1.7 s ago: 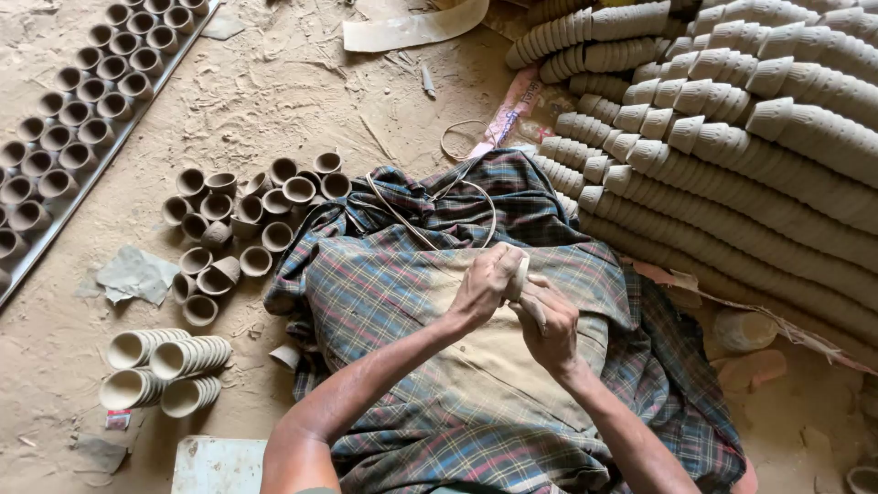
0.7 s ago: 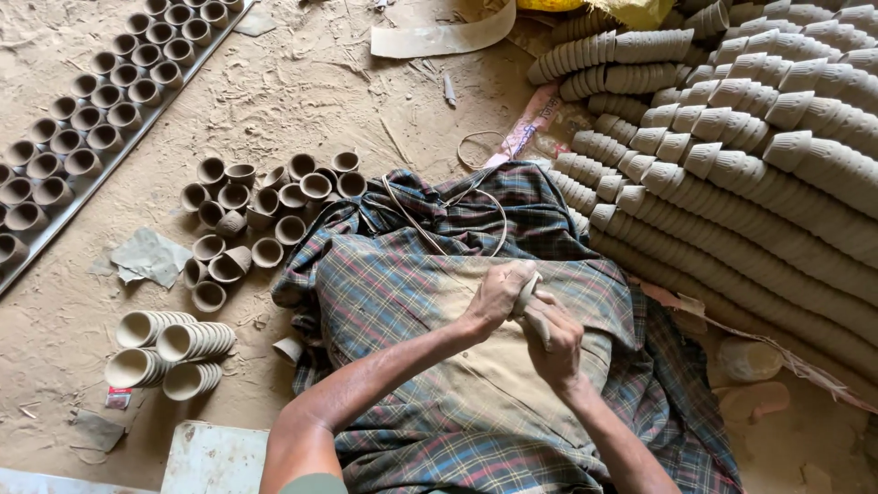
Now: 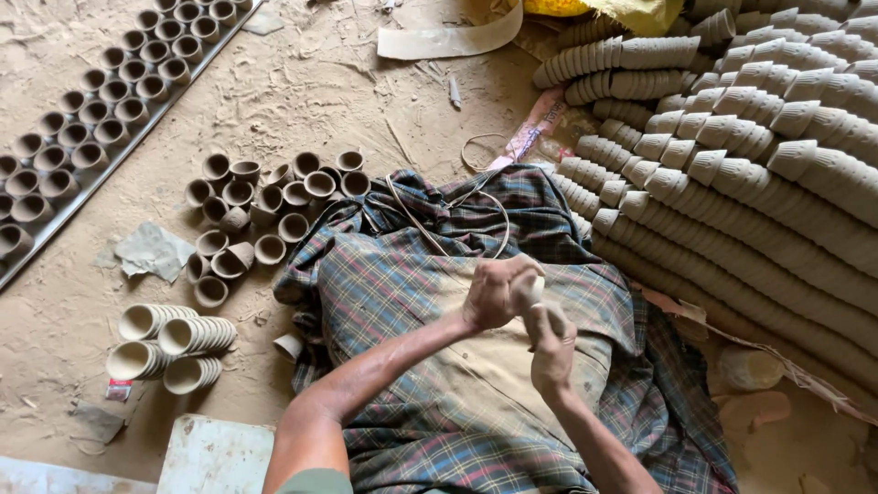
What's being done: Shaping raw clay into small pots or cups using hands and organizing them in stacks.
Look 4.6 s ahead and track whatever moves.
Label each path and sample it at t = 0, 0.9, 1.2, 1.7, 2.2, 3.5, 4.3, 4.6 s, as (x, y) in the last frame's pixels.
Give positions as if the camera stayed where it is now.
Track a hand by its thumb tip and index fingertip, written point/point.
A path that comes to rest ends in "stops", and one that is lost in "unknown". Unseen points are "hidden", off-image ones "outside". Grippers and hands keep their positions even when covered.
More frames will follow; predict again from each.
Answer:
small clay cup: (530, 287) (523, 285) (510, 295) (522, 292) (527, 288) (525, 290) (521, 283) (533, 286)
left hand: (533, 266)/(536, 275) (522, 263)/(533, 282) (522, 294)/(526, 278) (537, 290)/(535, 278) (537, 285)/(538, 275) (527, 266)/(538, 277) (522, 261)/(530, 279) (533, 272)/(537, 268)
right hand: (536, 314)/(527, 325) (514, 315)/(514, 304) (534, 297)/(523, 298) (553, 292)/(534, 292) (550, 295)/(536, 293) (520, 313)/(522, 303) (516, 311)/(513, 307) (529, 305)/(519, 304)

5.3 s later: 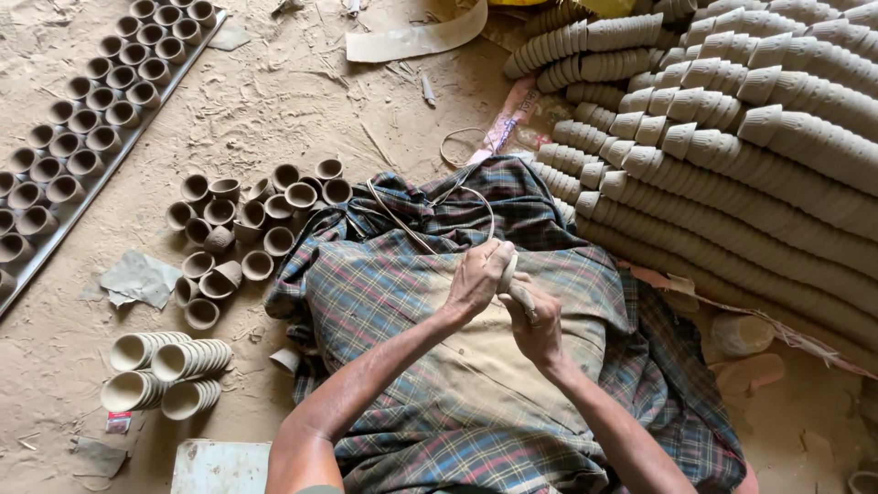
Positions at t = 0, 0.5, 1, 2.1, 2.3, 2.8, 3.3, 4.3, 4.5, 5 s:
small clay cup: (505, 270) (512, 271) (512, 281) (514, 278) (519, 288) (521, 277) (495, 270) (507, 284) (506, 272) (509, 278)
dusty piece of sandpaper: (523, 298) (525, 302) (524, 301) (537, 304) (543, 313) (529, 313) (503, 303) (519, 308) (514, 304) (531, 303)
left hand: (508, 241)/(504, 266) (506, 249)/(512, 257) (517, 274)/(521, 259) (530, 245)/(538, 205) (529, 230)/(543, 191) (524, 241)/(522, 264) (495, 244)/(510, 259) (522, 289)/(517, 271) (503, 251)/(509, 272) (510, 262)/(515, 261)
right hand: (499, 293)/(500, 285) (531, 288)/(522, 317) (531, 275)/(518, 297) (531, 288)/(522, 281) (536, 298)/(526, 290) (506, 301)/(508, 296) (492, 302)/(493, 290) (534, 284)/(517, 298) (504, 307)/(503, 296) (515, 301)/(513, 289)

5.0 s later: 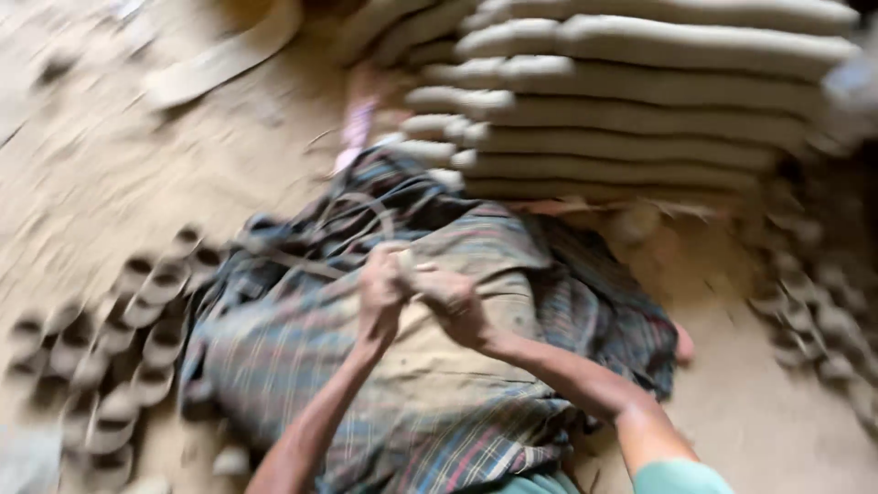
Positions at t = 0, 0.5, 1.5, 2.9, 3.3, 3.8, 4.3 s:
small clay cup: (403, 270) (413, 287) (391, 283) (373, 283) (403, 283) (417, 291) (411, 281)
dusty piece of sandpaper: (431, 287) (431, 299) (420, 303) (438, 304) (429, 301) (444, 303) (439, 308)
left hand: (396, 256)/(404, 251) (407, 277)/(410, 260) (383, 267)/(392, 265) (351, 259)/(375, 268) (399, 282)/(401, 268) (407, 264)/(411, 265) (398, 257)/(420, 269)
right hand: (415, 292)/(410, 281) (434, 281)/(424, 295) (405, 305)/(401, 305) (419, 287)/(410, 273) (425, 282)/(417, 300) (427, 295)/(417, 300) (421, 295)/(410, 286)

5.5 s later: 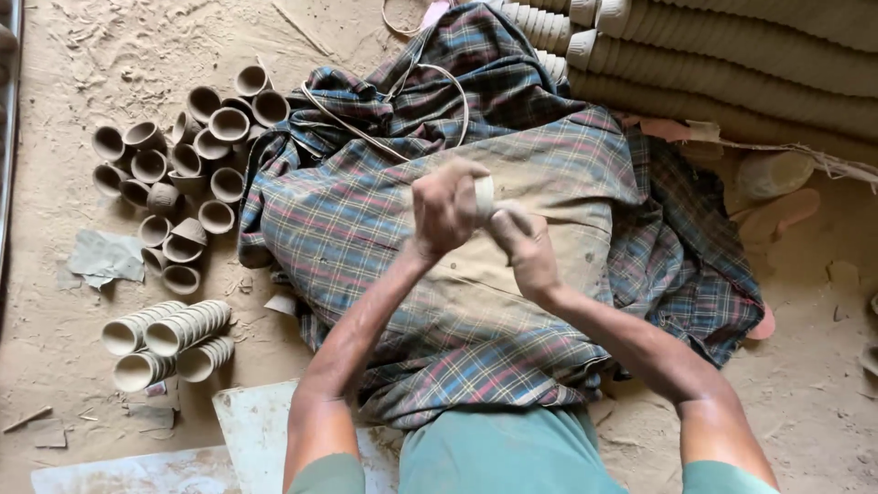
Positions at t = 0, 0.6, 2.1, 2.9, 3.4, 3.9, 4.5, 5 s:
small clay cup: (477, 198) (486, 195) (471, 179) (472, 181) (452, 168) (466, 164) (467, 153) (475, 151)
dusty piece of sandpaper: (509, 224) (505, 237) (490, 224) (518, 188) (504, 188) (490, 228) (500, 207) (491, 220)
left hand: (463, 175)/(477, 175) (477, 162)/(499, 183) (466, 145)/(488, 164) (468, 143)/(487, 168) (449, 140)/(459, 141) (441, 122)/(476, 140) (448, 120)/(472, 137) (448, 115)/(477, 131)
right hand: (486, 220)/(479, 220) (488, 219)/(481, 208) (472, 225)/(467, 203) (476, 217)/(465, 204) (553, 176)/(544, 159) (473, 215)/(463, 186) (500, 188)/(486, 161) (476, 206)/(470, 175)

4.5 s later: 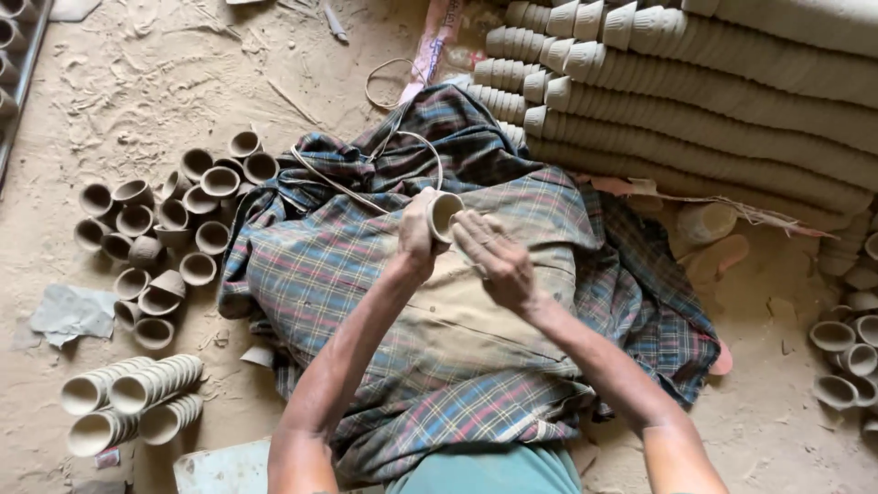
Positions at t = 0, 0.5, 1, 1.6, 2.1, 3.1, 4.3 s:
small clay cup: (444, 215) (452, 214) (457, 216) (478, 226) (495, 233) (503, 261) (504, 255)
dusty piece of sandpaper: (475, 261) (467, 270) (496, 225) (505, 222) (517, 223) (508, 234) (518, 240)
left hand: (429, 188)/(449, 203) (428, 185)/(453, 198) (442, 196)/(447, 196) (486, 234)/(469, 203) (497, 241)/(486, 209) (500, 251)/(501, 263) (504, 256)/(509, 254)
right hand: (474, 244)/(461, 221) (454, 258)/(449, 231) (522, 205)/(499, 187) (552, 206)/(491, 183) (530, 211)/(497, 183) (518, 240)/(499, 199) (523, 247)/(513, 202)

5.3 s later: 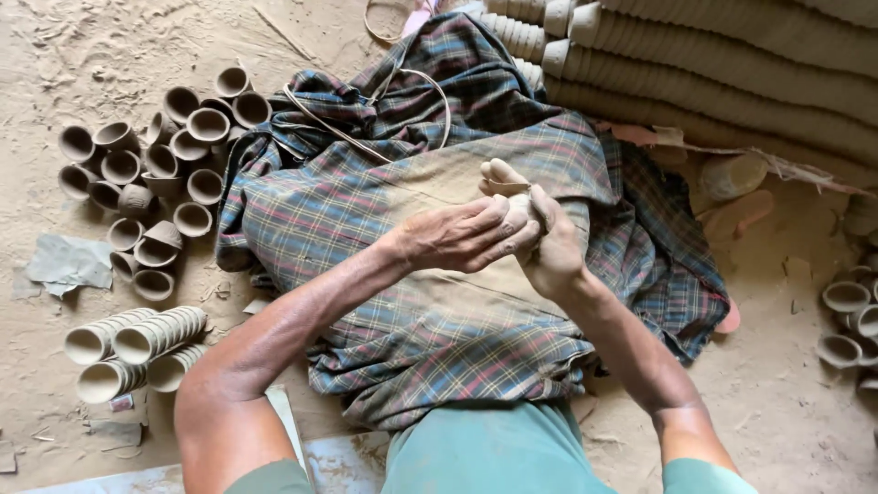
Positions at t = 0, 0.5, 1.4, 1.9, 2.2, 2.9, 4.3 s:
small clay cup: (520, 220) (521, 230) (513, 239) (517, 236) (521, 225) (498, 208) (462, 234)
dusty piece of sandpaper: (523, 200) (521, 219) (522, 232) (523, 218) (528, 209) (522, 223) (534, 192)
left hand: (499, 237)/(535, 218) (521, 223)/(527, 233) (505, 215)/(508, 248) (493, 249)/(526, 232) (513, 217)/(514, 222) (468, 229)/(507, 203) (462, 219)/(463, 228)
right hand: (538, 186)/(497, 166) (541, 223)/(530, 173) (526, 243)/(516, 187) (526, 197)/(492, 174) (544, 212)/(535, 158) (544, 178)/(495, 170) (543, 193)/(530, 175)

